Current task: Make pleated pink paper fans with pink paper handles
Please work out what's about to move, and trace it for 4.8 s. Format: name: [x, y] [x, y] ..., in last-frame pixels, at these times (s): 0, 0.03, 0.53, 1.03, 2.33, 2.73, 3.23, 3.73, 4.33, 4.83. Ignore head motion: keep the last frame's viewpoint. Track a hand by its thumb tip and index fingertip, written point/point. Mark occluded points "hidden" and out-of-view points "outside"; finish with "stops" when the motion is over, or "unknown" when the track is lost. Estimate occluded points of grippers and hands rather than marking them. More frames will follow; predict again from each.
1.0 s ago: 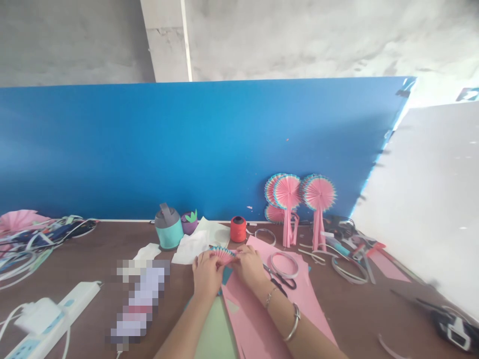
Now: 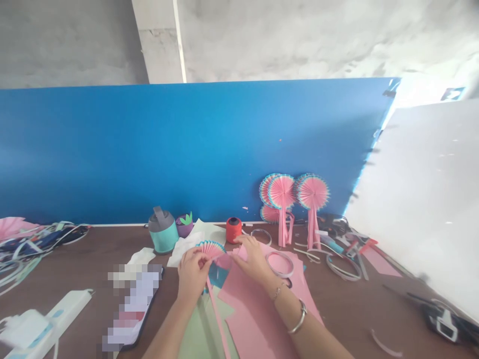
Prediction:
pleated pink paper fan with one long handle: [209, 259] [209, 259] [224, 262] [225, 264] [226, 267] [226, 267] [227, 266] [231, 264] [227, 264] [226, 265]
left hand: [208, 261]/[210, 263] [209, 260]/[210, 262] [224, 261]/[224, 269] [226, 265]/[225, 272] [232, 270]/[226, 271] [234, 271]/[225, 275] [212, 259]/[221, 250] [230, 285]/[229, 260] [227, 272]/[230, 278] [226, 271]/[230, 280]
right hand: [234, 255]/[233, 245] [232, 255]/[233, 244] [225, 254]/[233, 261] [231, 244]/[240, 260] [233, 248]/[239, 261] [231, 249]/[238, 262] [243, 235]/[246, 249] [247, 234]/[250, 248] [243, 241]/[245, 244] [233, 253]/[230, 260]

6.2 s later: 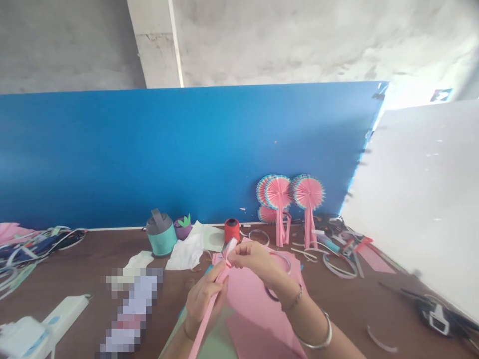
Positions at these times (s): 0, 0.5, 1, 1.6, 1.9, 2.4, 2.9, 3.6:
right hand: [231, 260]/[233, 267] [233, 262]/[234, 270] [237, 263]/[235, 269] [242, 265]/[240, 270] [242, 264]/[239, 270] [242, 264]/[239, 270] [241, 264]/[240, 272] [248, 254]/[250, 259]

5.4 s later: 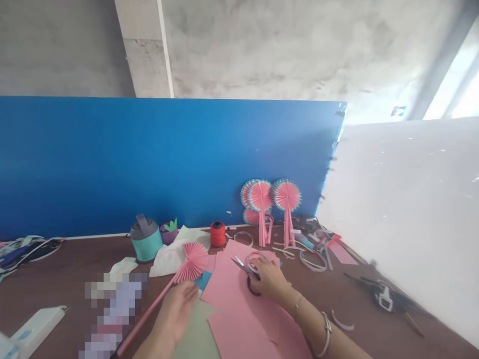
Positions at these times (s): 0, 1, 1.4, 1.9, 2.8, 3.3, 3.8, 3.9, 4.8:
pink paper sheet: [234, 279] [228, 260] [231, 268] stops
black-handled scissors: [250, 274] [296, 269] stops
thin white tape roll: [257, 262] [303, 261] stops
left hand: [195, 284]/[194, 281] [206, 275]/[200, 258] [218, 296]/[214, 277] [217, 306]/[220, 312] [213, 294]/[212, 309] [208, 305]/[238, 301] [203, 306]/[236, 303] [205, 305]/[237, 303] [209, 308]/[236, 303]
right hand: [256, 277]/[251, 269] [251, 312]/[231, 285] [255, 294]/[249, 302] [261, 300]/[256, 304] [264, 295]/[269, 298] [262, 295]/[271, 297] [268, 294]/[277, 295] [268, 293]/[273, 292] [245, 295]/[251, 265]

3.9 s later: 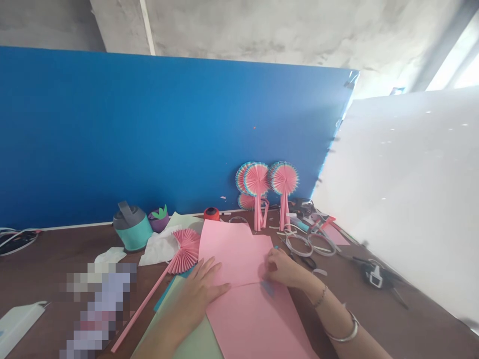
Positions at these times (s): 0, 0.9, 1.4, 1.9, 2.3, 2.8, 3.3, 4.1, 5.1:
left hand: [200, 291]/[232, 287] [204, 293]/[231, 287] [201, 313]/[220, 289] [208, 281]/[212, 283] [215, 289]/[216, 297] [211, 281]/[211, 288] [218, 282]/[232, 279] [201, 295]/[211, 295] [213, 278]/[219, 284]
right hand: [263, 275]/[268, 274] [240, 278]/[246, 250] [264, 275]/[274, 246] [261, 278]/[254, 265] [249, 280]/[250, 289] [248, 273]/[251, 281] [248, 278]/[241, 273] [266, 283]/[262, 285] [254, 270]/[254, 275]

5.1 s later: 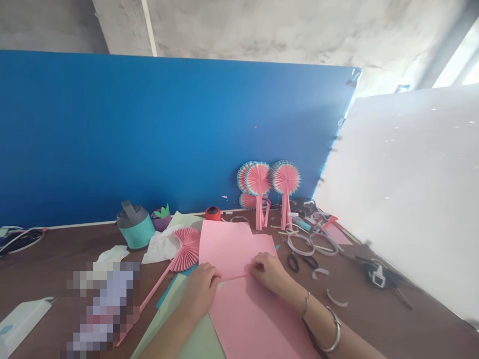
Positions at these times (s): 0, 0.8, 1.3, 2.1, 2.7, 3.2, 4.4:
left hand: [215, 276]/[221, 282] [219, 290]/[227, 287] [198, 294]/[210, 291] [214, 280]/[219, 288] [214, 275]/[219, 279] [217, 281]/[225, 286] [212, 279]/[220, 284]
right hand: [255, 269]/[255, 274] [249, 288]/[244, 289] [267, 277]/[261, 279] [259, 267]/[260, 274] [261, 265]/[257, 268] [248, 278]/[241, 279] [259, 272]/[256, 276]

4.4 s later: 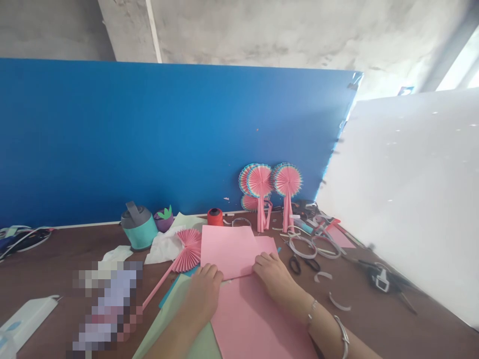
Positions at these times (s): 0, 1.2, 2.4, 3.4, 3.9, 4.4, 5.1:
pink paper sheet: [230, 252] [232, 252] [232, 248] [213, 253] [205, 237] [188, 230] [198, 234]
black-handled scissors: [300, 260] [300, 260] [300, 260] [298, 261] hidden hidden [230, 288]
left hand: [214, 281]/[221, 285] [223, 281]/[229, 284] [200, 266]/[205, 262] [212, 262]/[211, 264] [199, 254]/[200, 255] [188, 249]/[189, 248] [191, 251]/[193, 246]
right hand: [261, 274]/[258, 279] [250, 281]/[245, 283] [266, 270]/[263, 274] [303, 260]/[300, 254] unknown

